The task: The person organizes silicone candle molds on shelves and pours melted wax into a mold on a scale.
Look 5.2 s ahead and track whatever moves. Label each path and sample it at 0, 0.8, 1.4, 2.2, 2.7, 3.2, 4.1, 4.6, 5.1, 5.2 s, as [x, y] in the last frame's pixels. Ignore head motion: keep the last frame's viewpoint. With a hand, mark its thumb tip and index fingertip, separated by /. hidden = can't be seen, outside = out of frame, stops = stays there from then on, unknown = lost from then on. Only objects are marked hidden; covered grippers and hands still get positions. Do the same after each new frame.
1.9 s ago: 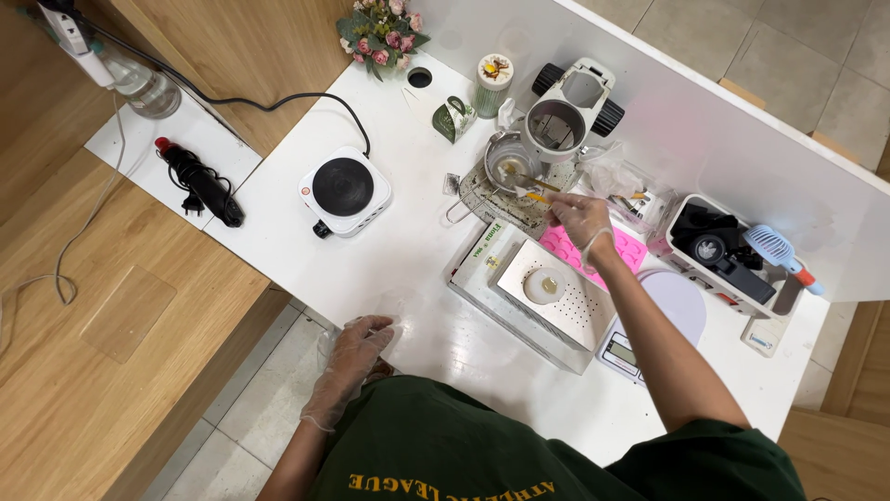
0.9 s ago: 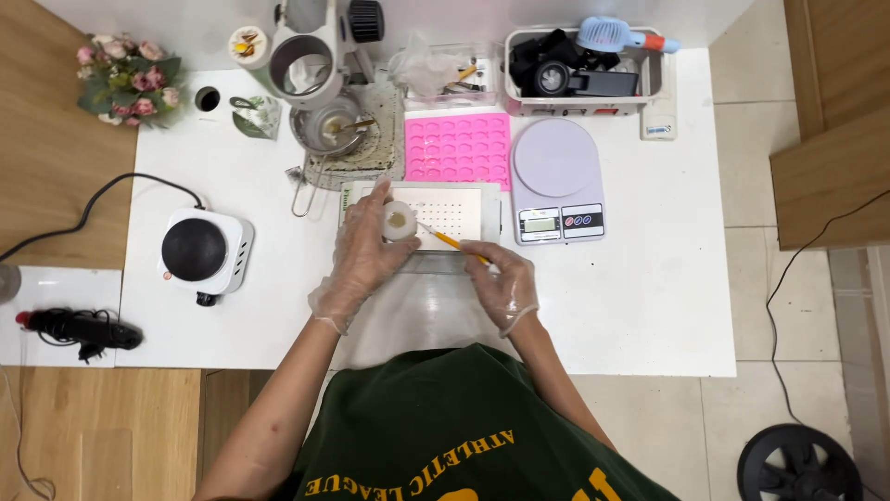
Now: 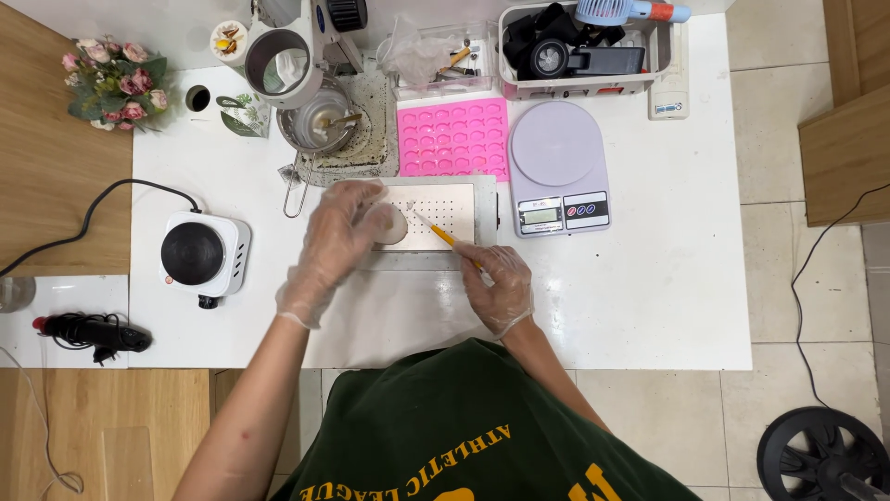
yellow-handled craft knife: [448, 238] [499, 231] [526, 235] [539, 240] [547, 247] [534, 246] [360, 375] [405, 376] [438, 354] [444, 340]
round white mold with wax: [388, 224] [406, 246] stops
left hand: [396, 215]/[377, 186] [414, 204]/[410, 199] [427, 224]/[417, 199] [397, 189]/[398, 188] [322, 125]/[325, 123] [293, 212]/[293, 198] [314, 369]/[327, 365] [298, 380]/[311, 371] [291, 379]/[302, 364] [288, 374]/[300, 358]
right hand: [464, 259]/[460, 245] [516, 256]/[513, 238] [538, 258]/[538, 241] [554, 264]/[552, 248] [562, 273]/[563, 256] [554, 274]/[553, 259] [408, 385]/[385, 363] [377, 363]/[367, 349] [438, 342]/[429, 324] [443, 327]/[434, 313]

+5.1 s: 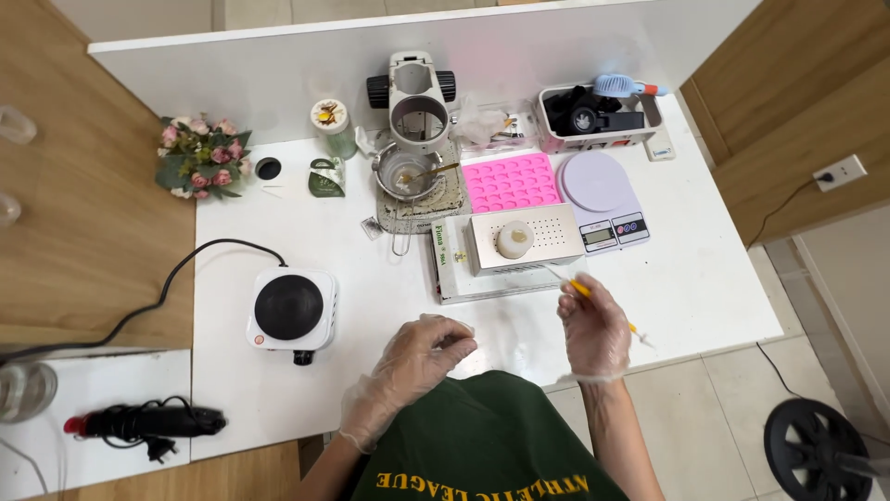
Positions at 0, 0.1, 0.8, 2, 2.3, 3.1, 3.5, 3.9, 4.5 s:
yellow-handled craft knife: [598, 302] [598, 291] [585, 241] [572, 242] [573, 245] [576, 263] [591, 273] [603, 291] [646, 267]
left hand: [474, 345]/[469, 339] [470, 341]/[465, 333] [430, 308]/[427, 298] [390, 323]/[384, 316] [389, 323]/[384, 314] [389, 324]/[383, 315] [398, 325]/[390, 313] [478, 292]/[451, 236] [534, 252]/[521, 202]
right hand: [597, 290]/[581, 280] [596, 278]/[580, 271] [567, 236]/[563, 227] [549, 231]/[547, 228] [549, 233]/[547, 232] [552, 253]/[550, 247] [567, 264]/[565, 257] [581, 280]/[577, 273] [621, 261]/[615, 254]

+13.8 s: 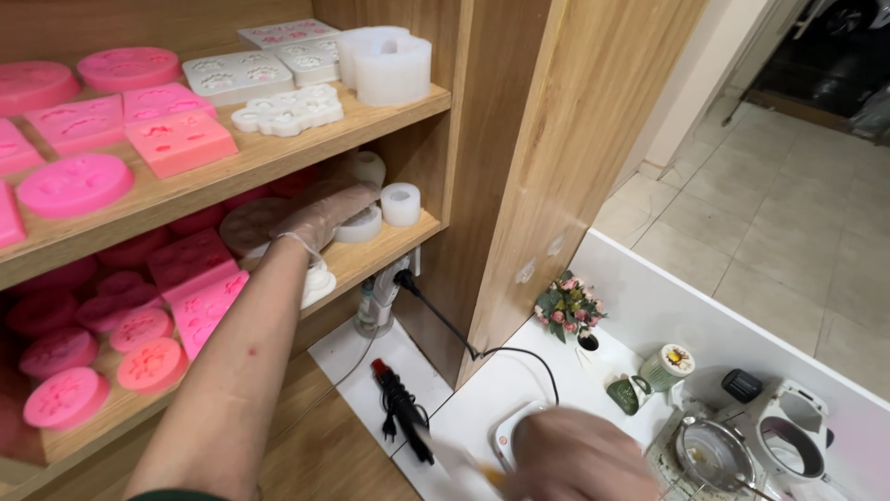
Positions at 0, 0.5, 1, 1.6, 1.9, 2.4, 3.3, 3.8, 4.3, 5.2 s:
yellow-handled craft knife: [489, 475] [493, 488] [494, 494] outside [536, 490] outside outside outside outside outside
translucent round silicone mold: [359, 223] [359, 223] [359, 223] [359, 223] [359, 223] [376, 225] outside outside [714, 491] [684, 472]
left hand: [325, 198]/[351, 181] [352, 209]/[359, 194] [344, 474]/[348, 472] outside [358, 289]/[340, 221] [372, 258]/[361, 208] outside outside outside/[760, 482] [726, 471]/[711, 450]

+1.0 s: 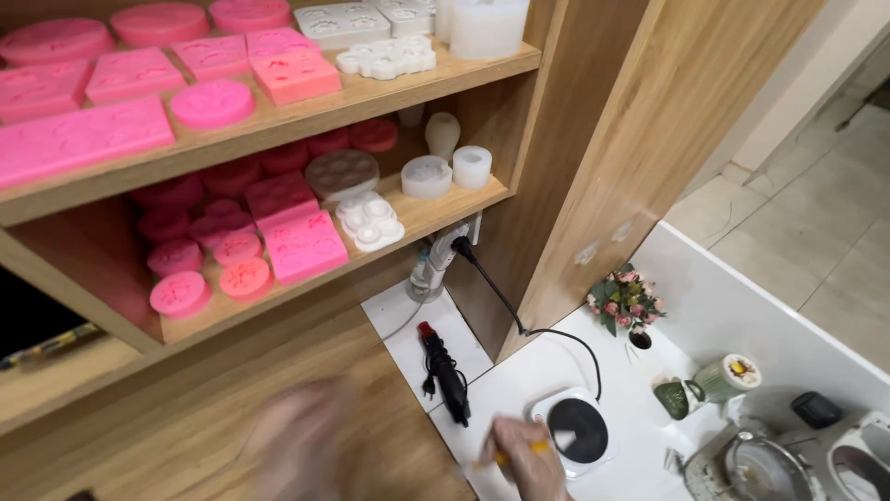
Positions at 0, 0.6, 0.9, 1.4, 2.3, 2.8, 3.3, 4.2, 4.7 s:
yellow-handled craft knife: [521, 449] [472, 490] [565, 452] [594, 492] outside outside outside outside outside
translucent round silicone mold: [426, 175] [426, 175] [426, 175] [443, 174] outside outside [755, 496] [723, 475] [724, 466]
left hand: [385, 402]/[387, 401] [285, 453]/[256, 483] [426, 223]/[417, 155] [439, 201]/[434, 151] outside outside outside/[815, 497] [774, 482]/[761, 459] [772, 479]/[753, 449]
right hand: [492, 497]/[495, 499] [450, 452]/[457, 490] [544, 424]/[526, 442] [587, 455]/[563, 474] outside outside outside outside outside

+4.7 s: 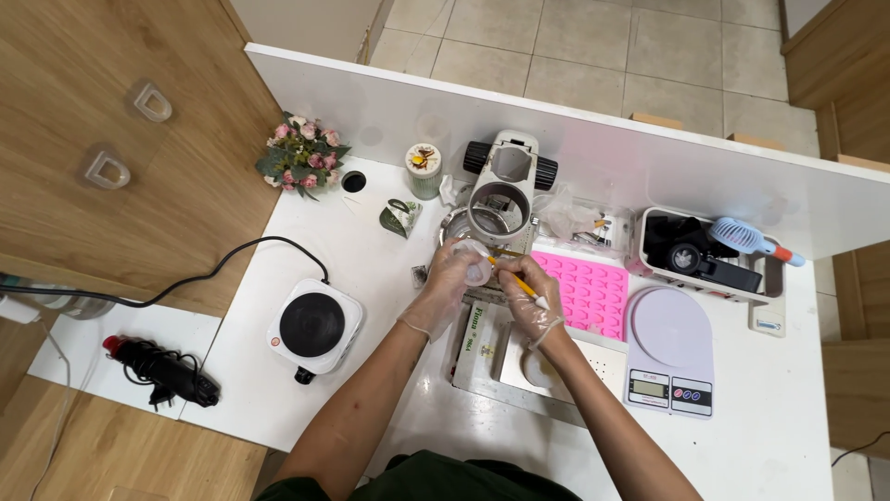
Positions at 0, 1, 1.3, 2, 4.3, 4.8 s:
yellow-handled craft knife: [517, 281] [505, 286] [523, 274] [535, 251] outside outside
translucent round silicone mold: [470, 262] [472, 263] [460, 272] [301, 432] outside outside
left hand: [478, 257]/[469, 239] [478, 259]/[474, 242] [465, 267]/[457, 251] [297, 421]/[296, 402] outside unknown
right hand: [503, 273]/[500, 269] [495, 279]/[495, 276] [511, 267]/[508, 263] [529, 239]/[527, 251] outside outside

